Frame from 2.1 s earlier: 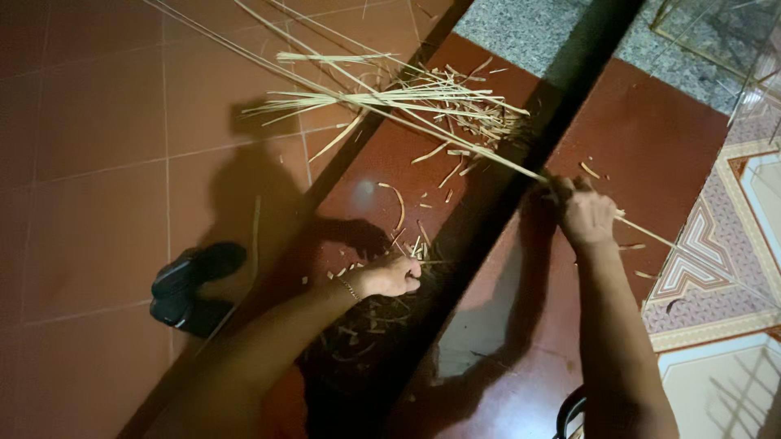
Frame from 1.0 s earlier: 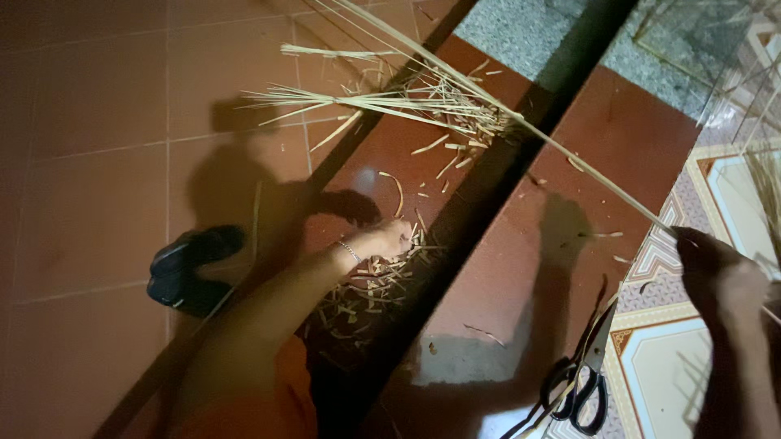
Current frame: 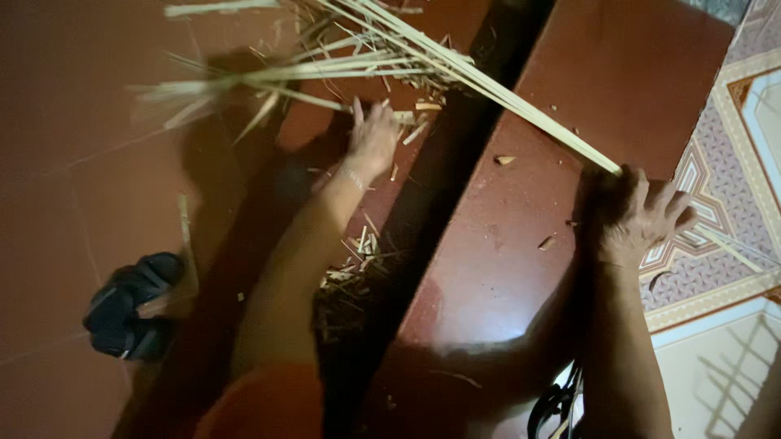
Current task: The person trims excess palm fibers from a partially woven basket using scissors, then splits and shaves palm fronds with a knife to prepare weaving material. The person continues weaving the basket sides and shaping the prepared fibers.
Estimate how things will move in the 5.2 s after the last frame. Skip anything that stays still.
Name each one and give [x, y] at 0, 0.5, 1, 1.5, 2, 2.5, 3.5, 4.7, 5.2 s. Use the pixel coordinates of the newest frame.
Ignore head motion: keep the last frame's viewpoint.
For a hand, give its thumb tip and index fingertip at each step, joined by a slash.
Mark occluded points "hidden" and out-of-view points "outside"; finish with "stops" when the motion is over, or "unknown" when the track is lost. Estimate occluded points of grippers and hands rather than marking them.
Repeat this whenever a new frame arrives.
bunch of long thin strips: [470, 76] [448, 74] [432, 50] [429, 43] [401, 77] stops
tied bundle of pale strips: [299, 73] [243, 179] [269, 147] [265, 153] [188, 263] outside hidden hidden hidden
left hand: [394, 129]/[391, 122] [406, 313]/[426, 313] [276, 163]/[275, 133] [269, 138]/[264, 126] [213, 238]/[224, 221] outside outside outside outside
right hand: [608, 184]/[624, 176] [636, 213]/[638, 209] [647, 221]/[649, 221] [690, 240]/[676, 228] [569, 322]/[570, 285] outside/[337, 435] unknown

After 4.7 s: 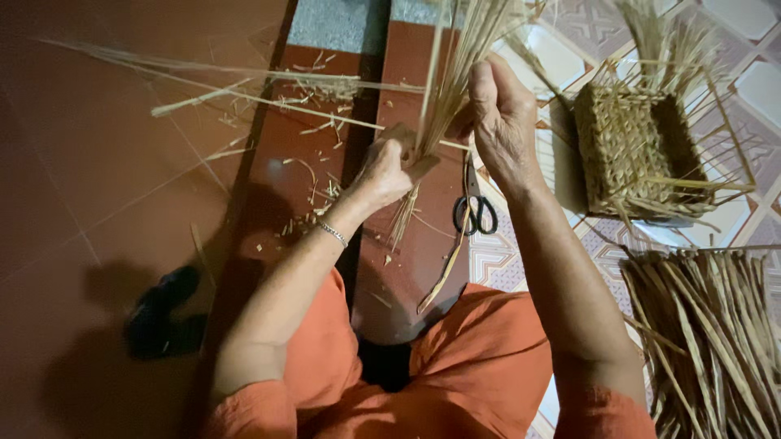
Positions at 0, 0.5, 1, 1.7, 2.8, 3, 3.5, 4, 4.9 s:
tied bundle of pale strips: [449, 91] [424, 89] [339, 124] [316, 152] [331, 186] [341, 186] [318, 166] [320, 190] [175, 241]
black-handled scissors: [472, 201] [472, 201] [472, 201] [472, 201] [472, 201] [472, 201] [472, 201] [472, 208] [495, 223]
short dried brown fiber piece: [450, 260] [450, 260] [450, 260] [436, 270] [678, 344] hidden hidden hidden hidden
left hand: [436, 162]/[424, 150] [414, 164]/[412, 165] [372, 170]/[366, 170] [368, 195]/[363, 196] [309, 159]/[315, 172] [327, 164]/[328, 173] [332, 150]/[336, 165] [378, 204]/[379, 205] [243, 248]/[244, 253]
right hand: [478, 66]/[460, 66] outside/[611, 6] [690, 256]/[657, 235] [452, 246]/[463, 253] [771, 334]/[760, 333] [762, 319]/[743, 321] [507, 235]/[508, 238] [476, 231]/[488, 214] [499, 246]/[517, 227]

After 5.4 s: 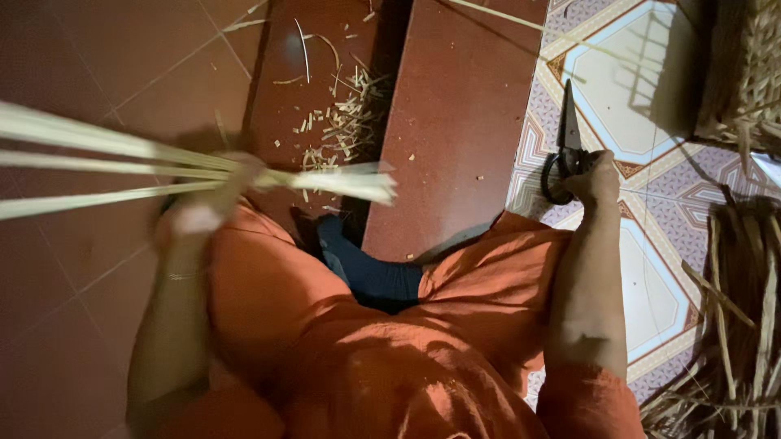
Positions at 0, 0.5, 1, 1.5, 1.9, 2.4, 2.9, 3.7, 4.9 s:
tied bundle of pale strips: [183, 168] [299, 177] [217, 107] [384, 59] [431, 41] outside [326, 21] [333, 52] [447, 116]
black-handled scissors: [570, 149] [571, 156] [586, 156] [609, 141] [608, 125] [593, 137] [601, 139] stops
wooden-handled knife: hidden hidden hidden hidden hidden hidden hidden outside [749, 175]
left hand: [263, 182]/[272, 175] [387, 180]/[395, 177] [262, 96]/[274, 99] [455, 59]/[462, 62] [519, 3]/outside outside [277, 19]/[286, 21] [312, 32]/[310, 55] [476, 124]/[476, 140]
right hand: [563, 183]/[596, 160] [569, 179]/[596, 160] [577, 182]/[609, 166] [595, 158]/[619, 160] [597, 149]/[619, 144] [582, 159]/[601, 150] [706, 152]/[703, 150] [747, 132]/[734, 163] [718, 161]/[711, 176]

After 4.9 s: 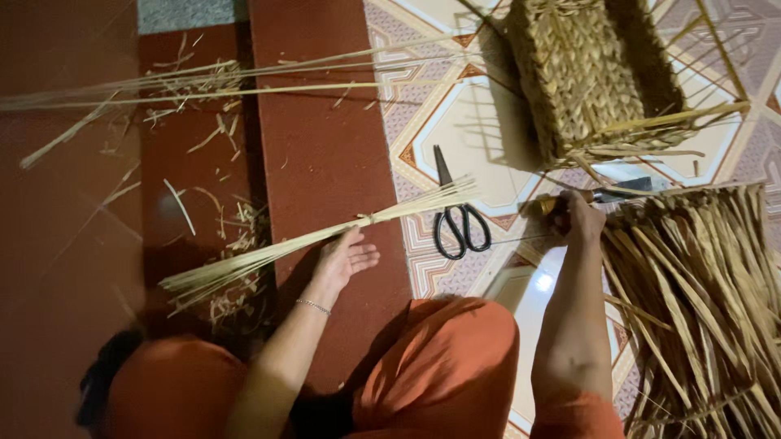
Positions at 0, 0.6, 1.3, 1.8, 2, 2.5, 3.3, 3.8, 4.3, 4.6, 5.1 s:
wooden-handled knife: [592, 196] [533, 255] [451, 227] [410, 221] [413, 220] [413, 221] [382, 206] [309, 265] [318, 270] [328, 263] [352, 254]
single thin pale strip: hidden hidden hidden hidden [298, 233] [107, 244] [276, 196] [332, 218] [369, 211] [363, 217] [336, 234]
left hand: [353, 228]/[362, 237] [317, 231]/[316, 224] [332, 225]/[338, 219] [314, 232]/[320, 228] [304, 236]/[307, 231] [147, 239]/[160, 228] [264, 204]/[271, 198] [297, 235]/[300, 232] [308, 246]/[310, 247] [305, 254]/[307, 249] [278, 265]/[283, 261]
right hand: [566, 191]/[567, 203] [517, 287]/[530, 293] [434, 263]/[434, 235] [408, 216]/[403, 229] [412, 215]/[406, 227] [412, 215]/[407, 226] [399, 188]/[376, 166] [313, 253]/[306, 229] [323, 257]/[323, 238] [336, 251]/[335, 239] [355, 237]/[362, 228]

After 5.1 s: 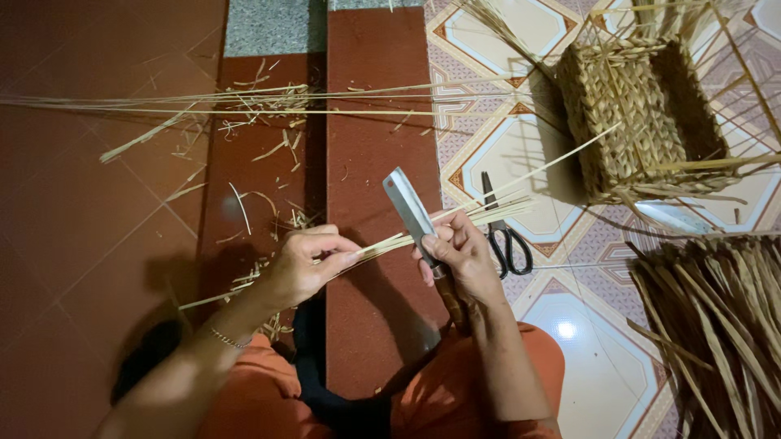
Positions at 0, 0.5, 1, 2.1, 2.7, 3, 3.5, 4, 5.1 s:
wooden-handled knife: [430, 248] [423, 242] [419, 250] [483, 227] [460, 238] [384, 263] [455, 235] [393, 254] [423, 239]
single thin pale strip: [409, 233] [378, 238] [360, 249] [296, 246] [286, 239] [371, 232] [428, 202] [437, 200] [427, 215]
left hand: [355, 258]/[358, 256] [349, 257]/[355, 248] [353, 257]/[355, 255] [292, 254]/[293, 252] [308, 226]/[318, 226] [352, 243]/[354, 243] [339, 248]/[350, 244] [360, 252]/[369, 251] [329, 252]/[337, 248]
right hand: [427, 236]/[432, 229] [420, 235]/[427, 226] [418, 239]/[419, 228] [484, 212]/[489, 209] [458, 228]/[463, 201] [383, 253]/[377, 234] [452, 224]/[453, 199] [391, 245]/[390, 234] [422, 226]/[426, 218]

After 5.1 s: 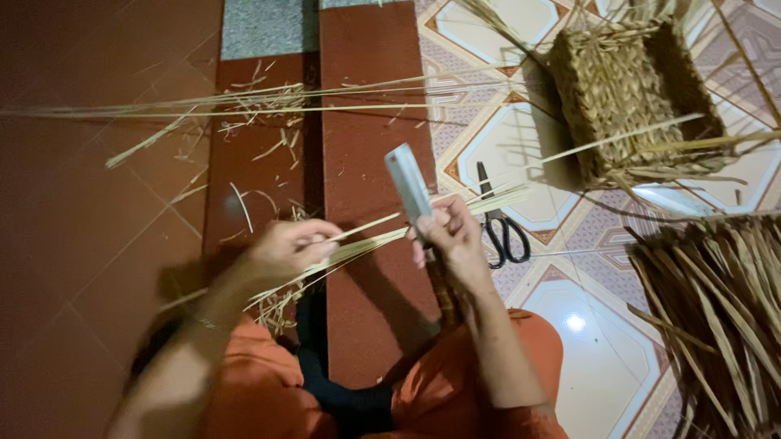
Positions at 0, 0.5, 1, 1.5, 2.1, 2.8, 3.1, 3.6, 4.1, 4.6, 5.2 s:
wooden-handled knife: [423, 232] [410, 242] [436, 227] [468, 215] [444, 231] [480, 214] [460, 230] [425, 239] [426, 234] [397, 251] [433, 236]
single thin pale strip: [427, 207] [389, 230] [346, 234] [306, 228] [245, 267] [136, 134] [67, 163] [451, 189] [461, 188] [480, 177] [452, 202]
left hand: [330, 247]/[339, 243] [356, 246]/[361, 246] [318, 249]/[325, 247] [298, 238]/[305, 233] [337, 241]/[341, 238] [176, 144]/[164, 133] [59, 173]/[29, 168] [331, 205]/[340, 203] [347, 225]/[344, 204] [372, 239]/[370, 240] [347, 242]/[347, 244]
right hand: [422, 219]/[427, 211] [407, 232]/[408, 222] [435, 215]/[440, 208] [469, 196]/[474, 191] [444, 213]/[446, 207] [484, 191]/[479, 178] [458, 203]/[452, 183] [425, 219]/[414, 200] [428, 214]/[421, 200] [394, 240]/[390, 226] [433, 217]/[434, 216]

